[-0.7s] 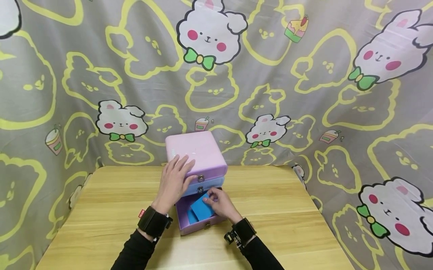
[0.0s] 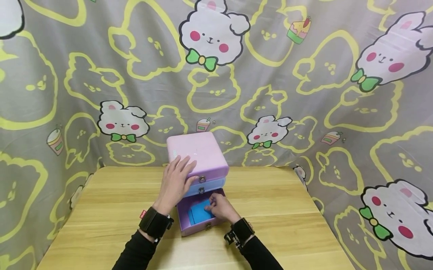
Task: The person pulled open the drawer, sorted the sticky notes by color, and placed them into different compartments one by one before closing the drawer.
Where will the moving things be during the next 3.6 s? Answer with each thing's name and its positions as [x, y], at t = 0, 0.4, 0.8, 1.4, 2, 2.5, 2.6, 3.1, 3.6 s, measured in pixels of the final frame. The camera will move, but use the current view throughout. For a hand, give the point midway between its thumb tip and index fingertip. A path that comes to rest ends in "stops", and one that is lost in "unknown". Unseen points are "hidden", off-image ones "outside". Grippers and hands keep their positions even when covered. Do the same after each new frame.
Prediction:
purple plastic drawer: [203, 214] [203, 214] [203, 214] [203, 214] [205, 213] [202, 207] [201, 206] [200, 201] hidden
right hand: [207, 209] [210, 213] [211, 208] [207, 226] [198, 242] [195, 232] [195, 229] [194, 218] unknown

